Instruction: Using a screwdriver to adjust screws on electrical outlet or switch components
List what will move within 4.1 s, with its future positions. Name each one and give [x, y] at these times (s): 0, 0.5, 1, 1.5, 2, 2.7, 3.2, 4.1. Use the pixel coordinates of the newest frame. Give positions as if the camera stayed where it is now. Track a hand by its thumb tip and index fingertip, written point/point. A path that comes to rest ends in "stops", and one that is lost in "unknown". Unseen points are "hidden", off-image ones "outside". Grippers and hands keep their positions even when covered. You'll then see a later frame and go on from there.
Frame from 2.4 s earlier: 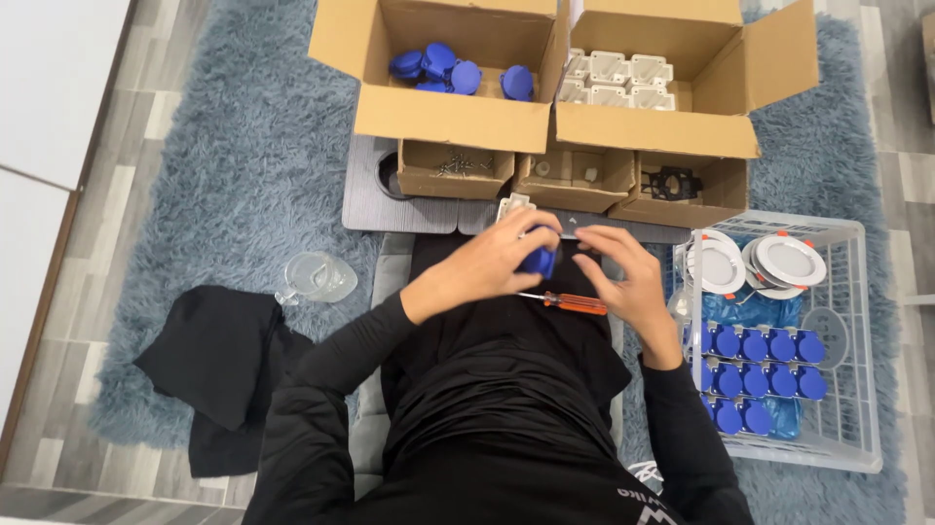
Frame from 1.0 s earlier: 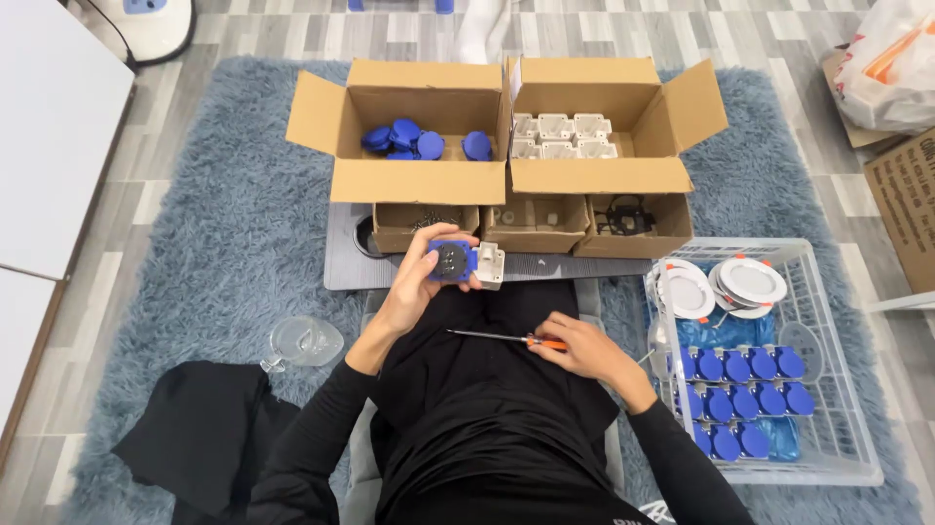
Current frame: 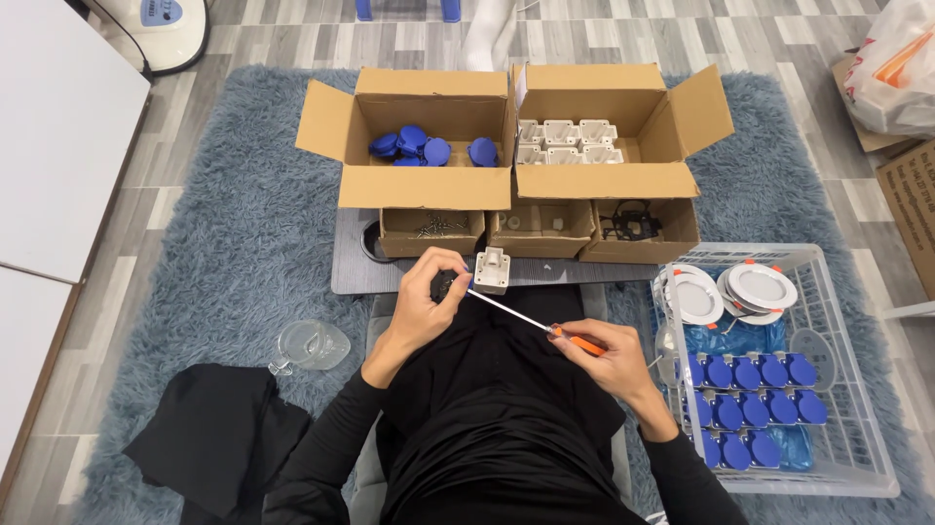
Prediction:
orange-handled screwdriver: [570, 338] [566, 343] [559, 361] [549, 377] [540, 355] [547, 366] [541, 359] [535, 354]
left hand: [470, 273]/[466, 275] [474, 277]/[468, 287] [482, 276]/[472, 290] [478, 281]/[473, 290] [474, 269]/[464, 283] [475, 279]/[466, 294] [486, 280]/[467, 283] [472, 267]/[456, 278]
right hand: [557, 341]/[559, 329] [555, 346]/[557, 333] [554, 343]/[555, 373] [551, 361]/[531, 379] [549, 359]/[538, 348] [539, 373]/[533, 364] [544, 361]/[537, 376] [527, 357]/[528, 339]

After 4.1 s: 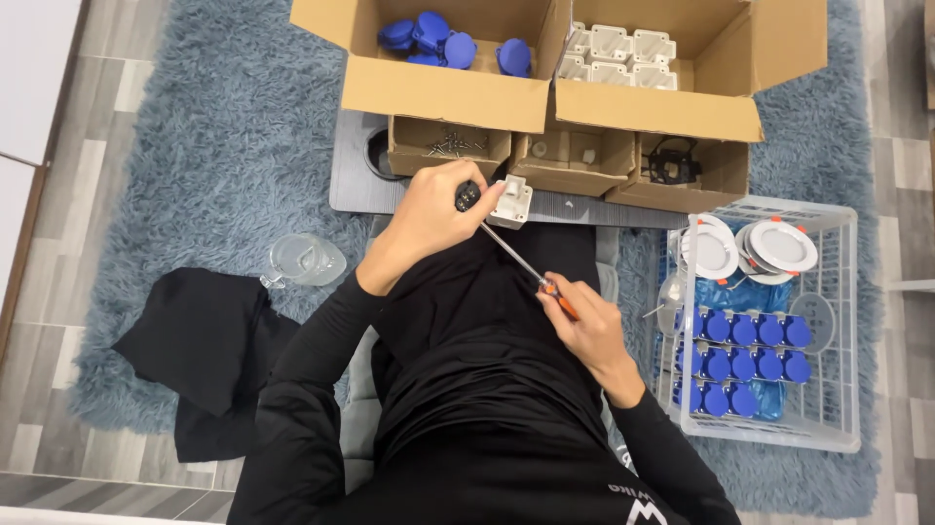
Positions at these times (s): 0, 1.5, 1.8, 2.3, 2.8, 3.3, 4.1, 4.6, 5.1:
blue socket with flip lid and black back: [467, 195] [527, 250] [530, 267] [524, 275] [530, 268] [516, 241] [465, 40] hidden hidden
left hand: [499, 190]/[479, 200] [545, 247]/[551, 236] [526, 236]/[547, 251] [516, 241]/[535, 280] [523, 253]/[542, 236] [536, 268]/[542, 226] [479, 55]/[483, 40] [509, 213]/[502, 186] [535, 240]/[504, 183]
right hand: [541, 293]/[546, 275] [514, 284]/[551, 222] [508, 283]/[532, 230] [575, 264]/[538, 262] [509, 288]/[537, 240] [524, 270]/[552, 234] [543, 261]/[563, 221] [582, 235]/[608, 209] [562, 232]/[571, 214]

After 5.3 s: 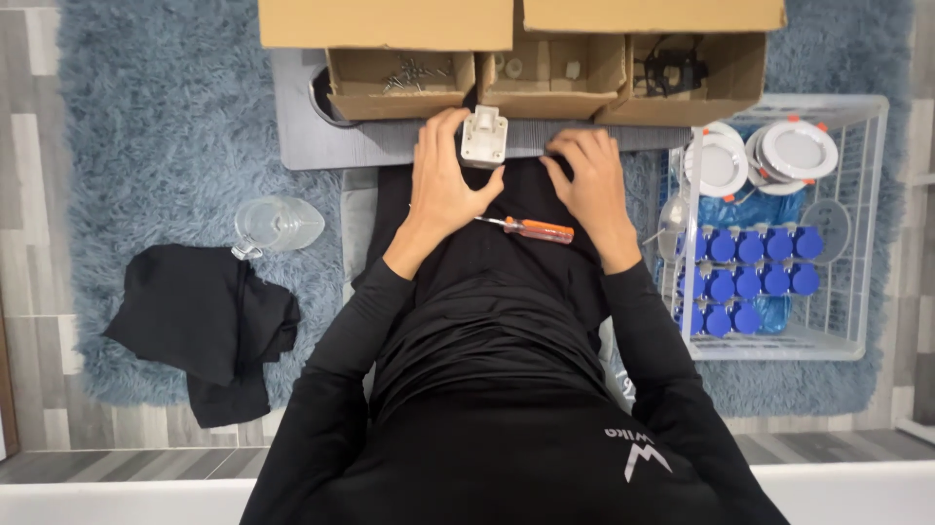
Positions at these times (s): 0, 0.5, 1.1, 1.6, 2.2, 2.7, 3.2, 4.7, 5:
white plastic socket housing: [484, 137] [492, 150] [494, 150] [490, 148] [498, 148] [486, 152] stops
left hand: [502, 171]/[468, 109] [512, 180]/[486, 120] [512, 170]/[488, 117] [511, 168]/[495, 119] stops
right hand: [542, 159]/[547, 148] [545, 143]/[548, 141] [505, 133]/[500, 129] [509, 134]/[501, 133] [506, 136]/[503, 132] [493, 136]/[483, 129] [492, 136]/[483, 133] [492, 142]/[486, 141] [492, 140]/[484, 141]

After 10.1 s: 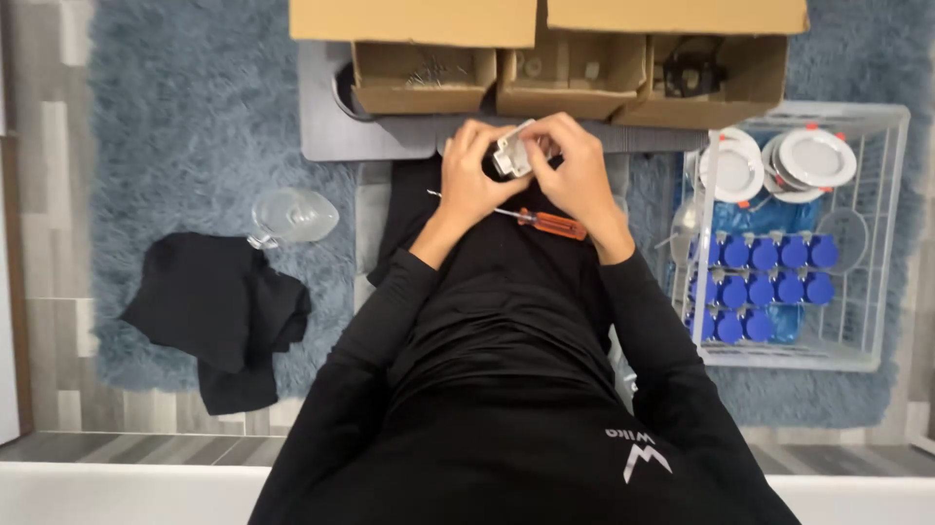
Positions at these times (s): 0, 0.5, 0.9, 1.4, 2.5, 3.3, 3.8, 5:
white plastic socket housing: [514, 152] [518, 154] [515, 157] [488, 132] [542, 171] [551, 186] [566, 208] hidden
left hand: [533, 175]/[514, 133] [528, 180]/[510, 135] [525, 180]/[512, 133] [461, 113]/[501, 132] [537, 206]/[527, 123] [541, 205]/[526, 142] [557, 239]/[552, 177] [449, 166]/[444, 173]
right hand: [529, 145]/[524, 139] [550, 141]/[544, 132] [575, 137]/[569, 126] [563, 132]/[561, 124] [542, 187]/[555, 129] [551, 219]/[567, 149] [571, 225]/[570, 186] unknown

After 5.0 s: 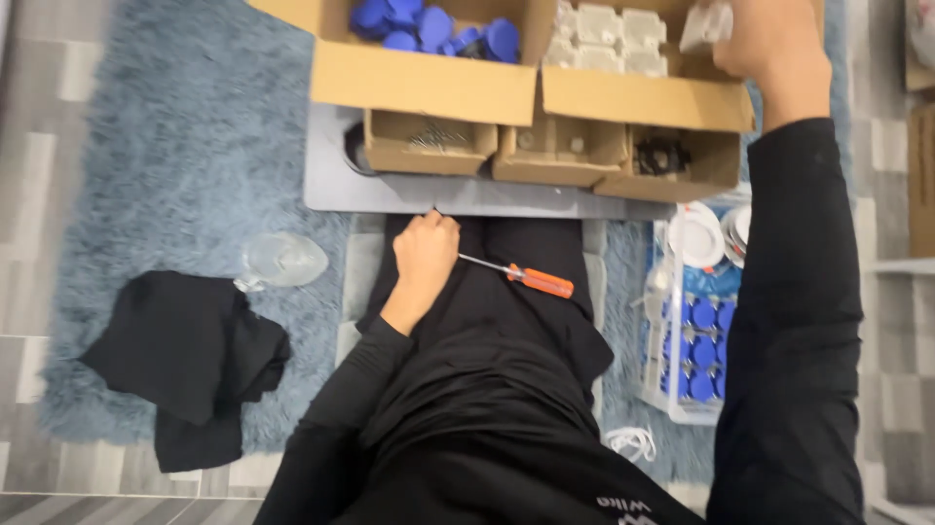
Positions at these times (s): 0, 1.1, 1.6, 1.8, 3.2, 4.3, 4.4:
assembled white socket with blue lid: [735, 383] [735, 383] [738, 372] [738, 370] [591, 225] [491, 209] [494, 203]
left hand: [450, 226]/[445, 232] [439, 189]/[441, 185] [448, 195]/[444, 183] [464, 201]/[461, 186] [546, 213]/[552, 213] [499, 229]/[495, 195] [501, 219]/[497, 187]

